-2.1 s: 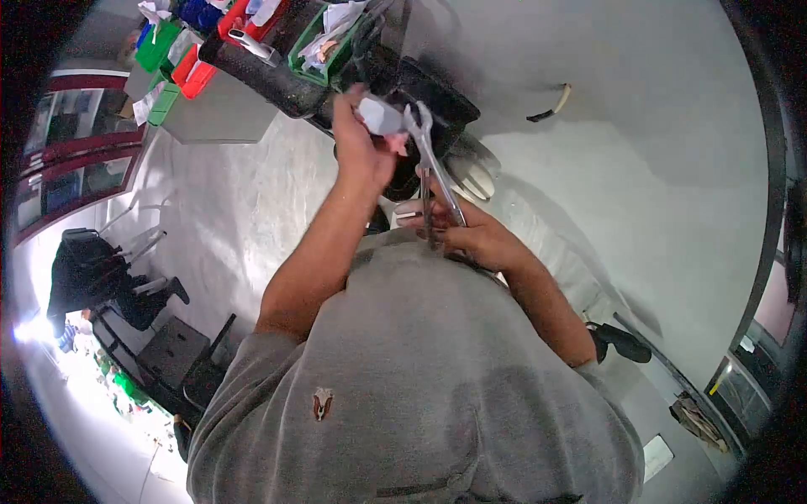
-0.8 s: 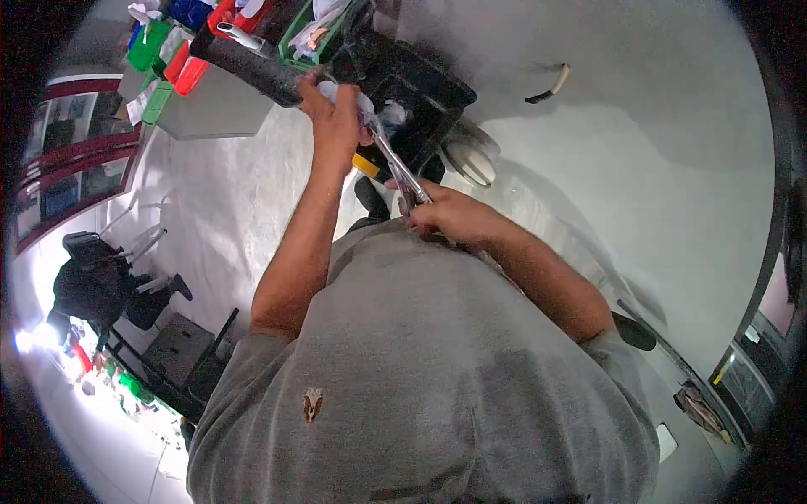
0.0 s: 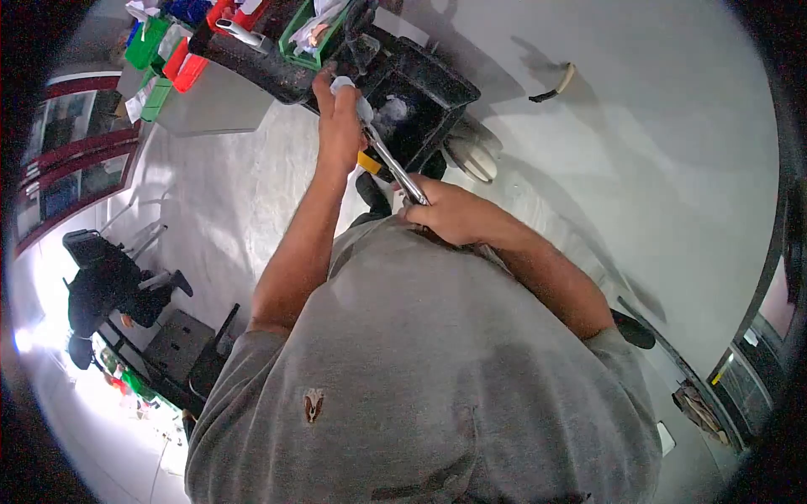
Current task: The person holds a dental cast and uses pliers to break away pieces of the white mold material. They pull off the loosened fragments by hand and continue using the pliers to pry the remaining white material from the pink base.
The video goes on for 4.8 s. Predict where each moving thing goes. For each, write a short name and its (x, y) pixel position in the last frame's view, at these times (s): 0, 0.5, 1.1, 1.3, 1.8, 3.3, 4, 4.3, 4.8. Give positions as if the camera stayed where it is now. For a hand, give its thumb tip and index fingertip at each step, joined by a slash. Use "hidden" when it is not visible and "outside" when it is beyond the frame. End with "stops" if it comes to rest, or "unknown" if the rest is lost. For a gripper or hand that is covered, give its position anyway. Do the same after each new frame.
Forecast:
white dental cast with pink denture: (353, 97) (368, 96) (373, 93) (362, 117) (353, 104) (357, 92) (358, 92) (352, 84) (347, 98)
long metal pliers: (388, 159) (403, 162) (398, 144) (413, 165) (401, 155) (393, 156) (405, 166) (404, 164) (382, 164)
left hand: (352, 87)/(331, 70) (368, 85)/(354, 74) (349, 70)/(367, 72) (346, 97)/(342, 87) (327, 90)/(348, 62) (322, 82)/(314, 54) (323, 77)/(338, 47) (304, 66)/(338, 48) (327, 60)/(349, 66)
right hand: (401, 215)/(398, 187) (415, 225)/(422, 222) (401, 183)/(405, 190) (425, 205)/(430, 209) (427, 206)/(405, 189) (404, 196)/(404, 185) (424, 224)/(401, 213) (432, 226)/(408, 178) (413, 230)/(391, 190)

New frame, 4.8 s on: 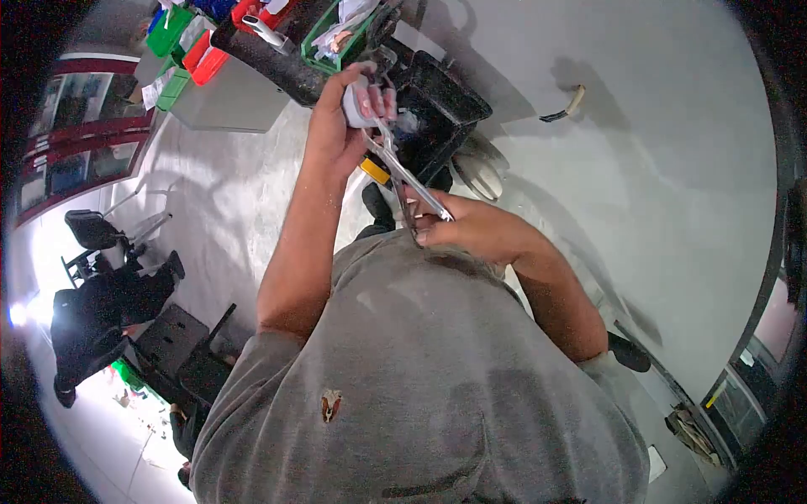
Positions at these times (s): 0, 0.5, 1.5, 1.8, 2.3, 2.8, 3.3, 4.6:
white dental cast with pink denture: (369, 103) (387, 101) (395, 100) (396, 101) (402, 84) (389, 91) (383, 100) (392, 111)
long metal pliers: (397, 170) (400, 164) (394, 160) (398, 162) (403, 151) (399, 161) (456, 139) (427, 159)
left hand: (354, 64)/(373, 72) (369, 65)/(392, 70) (374, 65)/(397, 70) (381, 69)/(396, 70) (372, 50)/(398, 56) (360, 63)/(384, 60) (368, 74)/(384, 77) (398, 130)/(388, 88)
right hand: (424, 236)/(404, 197) (422, 229)/(400, 199) (399, 215)/(391, 215) (407, 221)/(395, 222) (400, 192)/(392, 209) (413, 207)/(403, 203) (465, 184)/(462, 166) (431, 195)/(429, 163)

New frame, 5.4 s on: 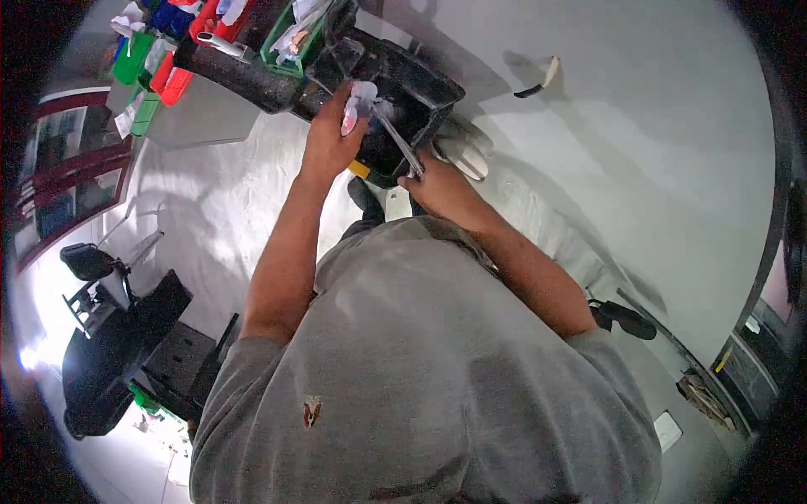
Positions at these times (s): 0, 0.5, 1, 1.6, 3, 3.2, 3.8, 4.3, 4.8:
white dental cast with pink denture: (359, 105) (339, 116) (336, 109) (332, 105) (341, 112) stops
long metal pliers: (400, 141) (404, 150) (388, 156) (370, 154) (372, 161) (371, 159) (376, 163) (398, 140) (374, 153)
left hand: (361, 115)/(348, 81) (328, 115)/(348, 108) (327, 110)/(342, 106) (314, 103)/(343, 82) (323, 111)/(351, 100) (321, 108)/(345, 98) (320, 104)/(346, 93) (321, 109)/(345, 92) (325, 105)/(359, 89)
right hand: (400, 179)/(414, 149) (410, 182)/(409, 182) (409, 203)/(398, 189) (412, 210)/(370, 197) (391, 208)/(378, 206) (385, 208)/(372, 204) (377, 191)/(391, 216) (398, 176)/(393, 196) (396, 207)/(370, 193)

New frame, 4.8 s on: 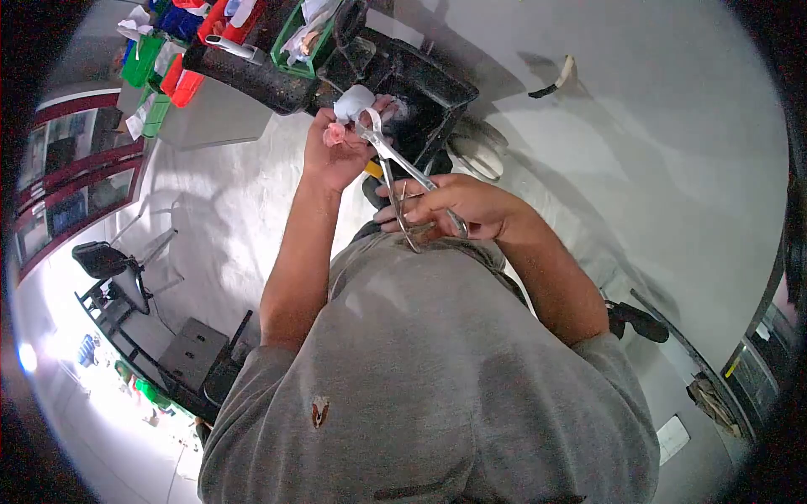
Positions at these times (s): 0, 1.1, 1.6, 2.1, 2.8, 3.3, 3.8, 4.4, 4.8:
white dental cast with pink denture: (352, 108) (344, 93) (343, 90) (346, 95) (370, 95) (365, 95) (360, 99) (337, 95) (339, 92)
long metal pliers: (387, 155) (390, 161) (381, 156) (387, 158) (410, 153) (397, 162) (382, 161) (368, 171) (385, 166)
left hand: (337, 107)/(371, 90) (348, 89)/(340, 74) (348, 94)/(343, 69) (337, 95)/(341, 72) (336, 84)/(370, 75) (327, 83)/(349, 72) (338, 85)/(362, 87) (299, 91)/(325, 84) (297, 72)/(343, 63)
right hand: (410, 211)/(384, 195) (413, 209)/(394, 191) (389, 194)/(390, 185) (393, 188)/(400, 184) (447, 199)/(415, 210) (438, 214)/(386, 222) (413, 217)/(386, 218) (393, 237)/(377, 230) (397, 238)/(387, 219)

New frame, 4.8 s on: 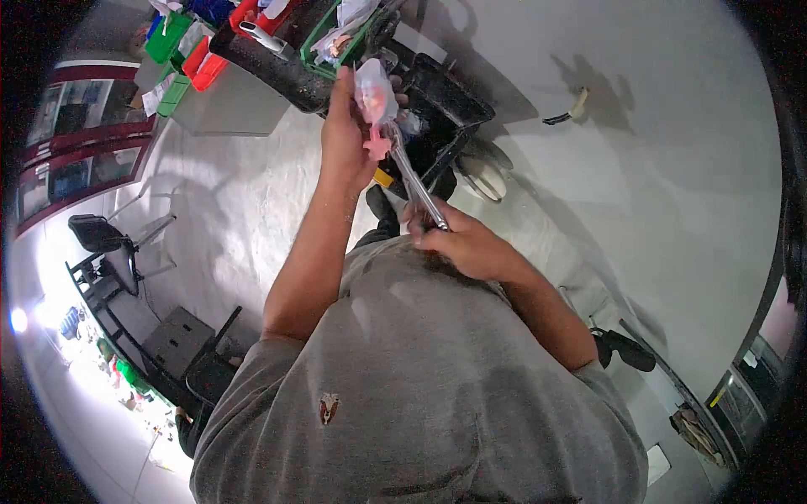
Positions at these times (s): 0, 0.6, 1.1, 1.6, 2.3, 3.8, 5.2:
white dental cast with pink denture: (375, 96) (381, 101) (358, 92) (358, 91) (352, 91) (377, 101) (391, 112)
long metal pliers: (409, 173) (427, 156) (424, 166) (400, 166) (396, 163) (427, 163) (422, 181)
left hand: (338, 70)/(382, 69) (369, 101)/(386, 81) (338, 99)/(375, 70) (338, 99)/(370, 66) (335, 97)/(358, 73) (365, 107)/(369, 91) (367, 75)/(416, 76)
right hand: (414, 242)/(404, 224) (460, 211)/(468, 156) (465, 252)/(416, 217) (435, 251)/(393, 215) (431, 247)/(386, 226) (422, 224)/(416, 218) (442, 240)/(425, 215)

